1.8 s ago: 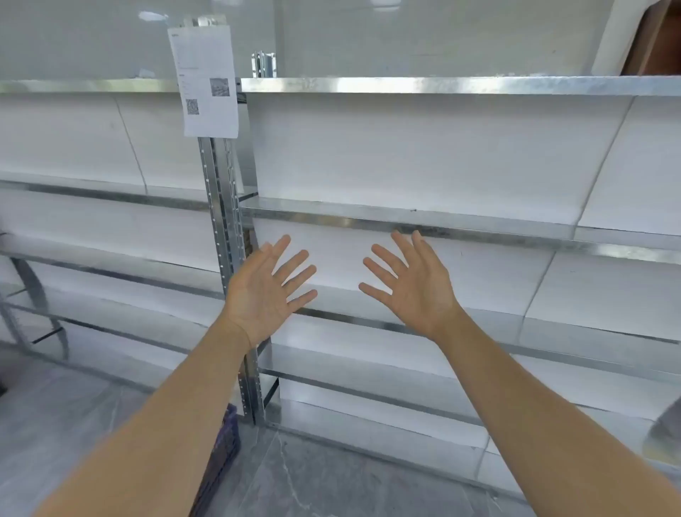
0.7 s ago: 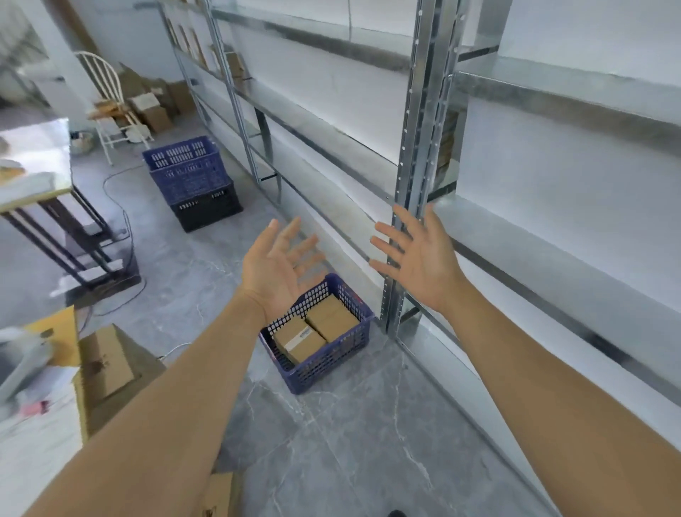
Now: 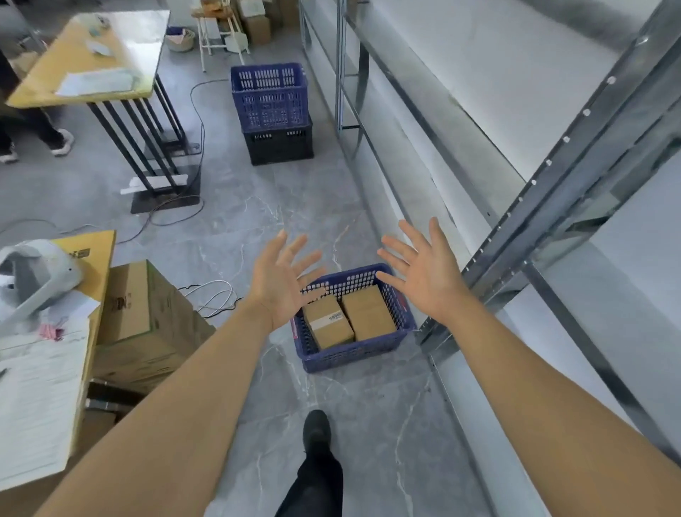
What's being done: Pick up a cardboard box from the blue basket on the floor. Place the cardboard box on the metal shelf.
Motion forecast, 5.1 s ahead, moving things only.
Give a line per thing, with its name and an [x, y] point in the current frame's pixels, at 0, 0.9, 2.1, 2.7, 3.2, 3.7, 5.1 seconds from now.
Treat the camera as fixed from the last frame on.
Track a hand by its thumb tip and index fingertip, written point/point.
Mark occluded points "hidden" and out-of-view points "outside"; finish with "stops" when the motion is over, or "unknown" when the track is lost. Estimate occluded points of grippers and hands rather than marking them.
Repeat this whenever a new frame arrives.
cardboard box with white tape and 济南 note: [328, 322] [328, 322] [328, 322] [327, 321] [328, 313] [334, 270] [336, 219]
left hand: [287, 232]/[310, 235] [290, 217]/[301, 228] [305, 301]/[307, 307] [307, 314]/[309, 323] [307, 310]/[315, 311] [310, 281]/[316, 263] [328, 215]/[295, 208]
right hand: [426, 218]/[398, 222] [363, 201]/[349, 215] [342, 291]/[340, 296] [334, 301]/[338, 307] [340, 302]/[344, 301] [355, 259]/[355, 251] [358, 211]/[351, 209]

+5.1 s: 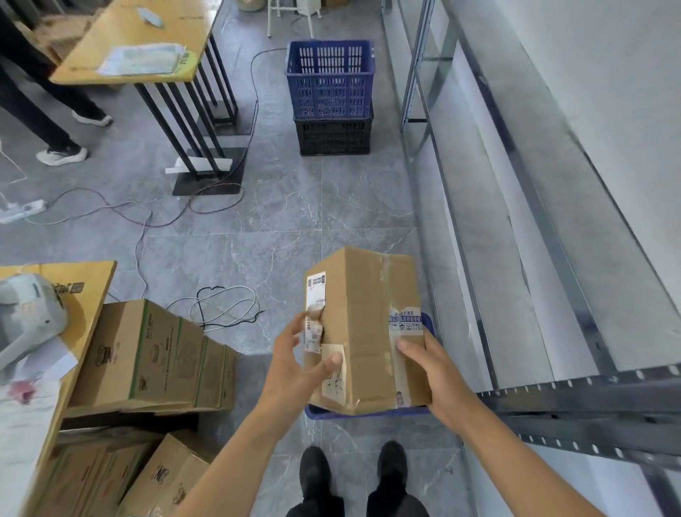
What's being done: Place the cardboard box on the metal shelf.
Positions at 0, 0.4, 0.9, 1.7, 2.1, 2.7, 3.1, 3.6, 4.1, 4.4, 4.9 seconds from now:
cardboard box with white tape and 济南 note: [364, 330] [329, 335] [338, 337] [329, 316] [330, 302] [333, 310] [336, 282] [385, 277] [489, 273] [536, 321] outside
left hand: [347, 356]/[309, 310] [289, 342]/[280, 313] [290, 337]/[295, 306] [244, 305]/[250, 284] [243, 284]/[260, 264] [233, 270]/[262, 256] [271, 277]/[274, 248] [321, 280]/[328, 256] [400, 272]/[416, 245] [439, 293]/[458, 265] outside
right hand: [396, 343]/[387, 324] [387, 340]/[382, 309] [382, 333]/[387, 314] [402, 300]/[408, 301] [403, 309]/[399, 293] [406, 318]/[409, 311] [390, 306]/[381, 279] [438, 297]/[426, 266] [539, 301]/[528, 267] [593, 371]/[601, 330] outside

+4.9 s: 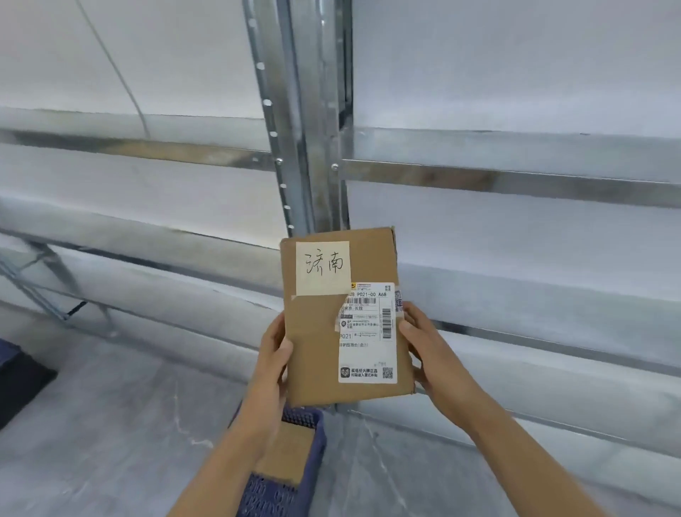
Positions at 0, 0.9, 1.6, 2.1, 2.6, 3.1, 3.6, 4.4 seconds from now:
cardboard box with white tape and 济南 note: [345, 317] outside hidden hidden hidden hidden hidden hidden
left hand: [299, 335]/[297, 313] outside unknown

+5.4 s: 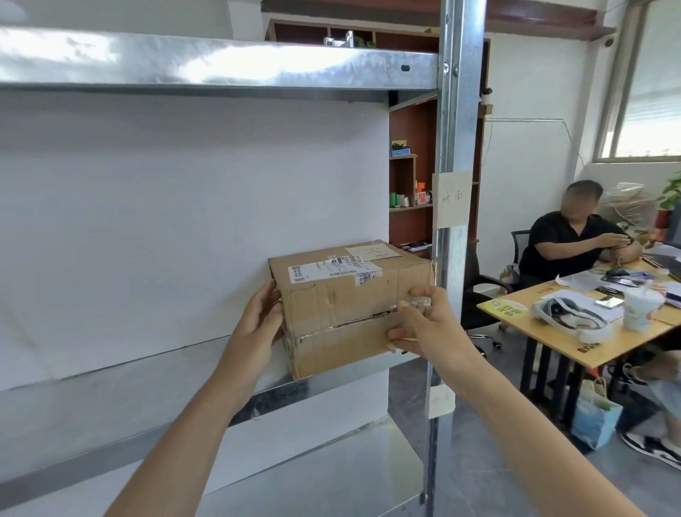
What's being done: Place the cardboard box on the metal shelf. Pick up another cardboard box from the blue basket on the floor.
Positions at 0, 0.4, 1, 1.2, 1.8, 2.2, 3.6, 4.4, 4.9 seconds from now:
left hand: [278, 302]/[278, 276] [282, 306]/[283, 283] [111, 374]/[146, 341] outside unknown
right hand: [400, 301]/[407, 292] [395, 303]/[401, 289] [325, 290]/[295, 278] [233, 336]/[184, 334] unknown

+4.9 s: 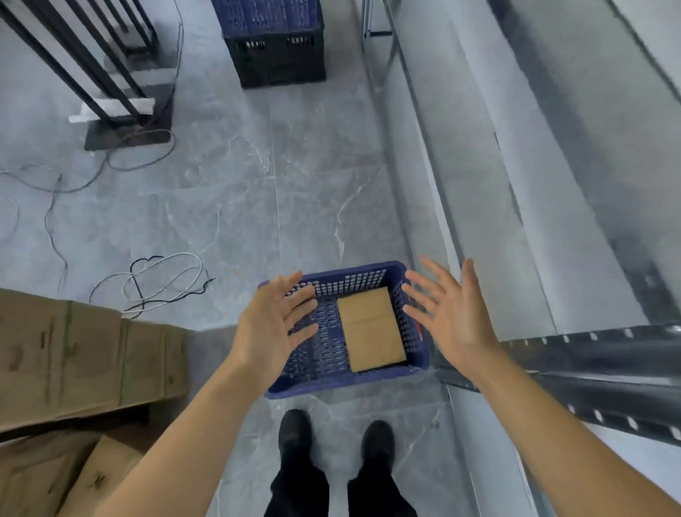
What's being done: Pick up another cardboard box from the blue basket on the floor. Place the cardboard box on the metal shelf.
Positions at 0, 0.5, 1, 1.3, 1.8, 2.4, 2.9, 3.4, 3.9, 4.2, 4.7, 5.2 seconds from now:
cardboard box with 7786 label and 泰安 note: [371, 329] [371, 329] [371, 329] [369, 327] [366, 322] [376, 294] [375, 279] [312, 281] [333, 282] [302, 302] [242, 305] [259, 357]
left hand: [280, 281]/[301, 275] [314, 302]/[319, 300] [338, 319]/[333, 321] [344, 321]/[349, 323] [338, 319]/[347, 319] [302, 316]/[325, 296] [273, 324]/[275, 273] [225, 369]/[219, 247] [205, 313]/[230, 239] [179, 404]/[180, 219] [104, 448]/[133, 240] [158, 506]/[135, 258]
right hand: [463, 259]/[418, 258] [407, 295]/[394, 294] [390, 300]/[394, 306] [394, 302]/[398, 315] [395, 301]/[393, 312] [427, 278]/[428, 250] [440, 279]/[453, 220] [421, 306]/[411, 237] [385, 323]/[393, 272] [409, 341]/[410, 273] [410, 283]/[389, 290] [424, 257]/[430, 199]

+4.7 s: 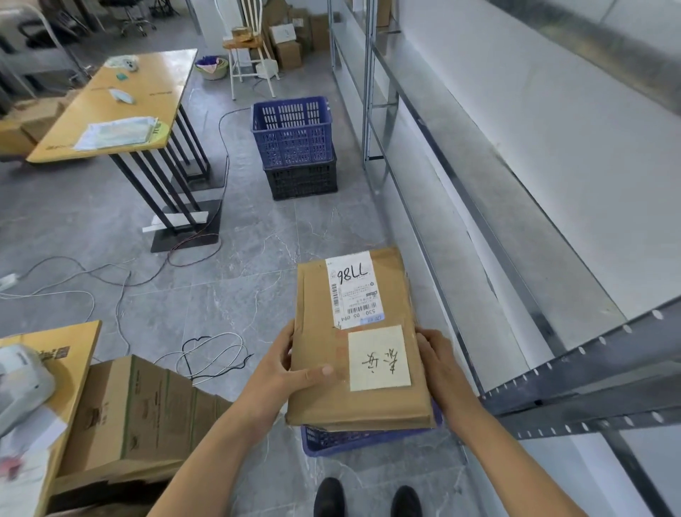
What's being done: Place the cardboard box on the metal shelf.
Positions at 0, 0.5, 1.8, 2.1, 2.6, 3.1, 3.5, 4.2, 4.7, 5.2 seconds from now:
cardboard box with 7786 label and 泰安 note: [358, 339] [364, 357] [350, 313] [360, 313] [356, 326] [356, 309] [368, 308] [445, 309] [613, 456] hidden
left hand: [335, 374]/[315, 319] [331, 415]/[316, 325] [293, 310]/[281, 273] [294, 312]/[291, 281] [289, 301]/[294, 282] [314, 312]/[305, 272] [328, 312]/[311, 269] [394, 305]/[392, 271] [540, 412]/[560, 353] outside
right hand: [413, 331]/[405, 334] [415, 320]/[417, 299] [407, 315]/[408, 291] [425, 298]/[430, 294] [423, 304]/[428, 314] [407, 322]/[397, 314] [421, 323]/[414, 324] [496, 329]/[504, 295] outside unknown

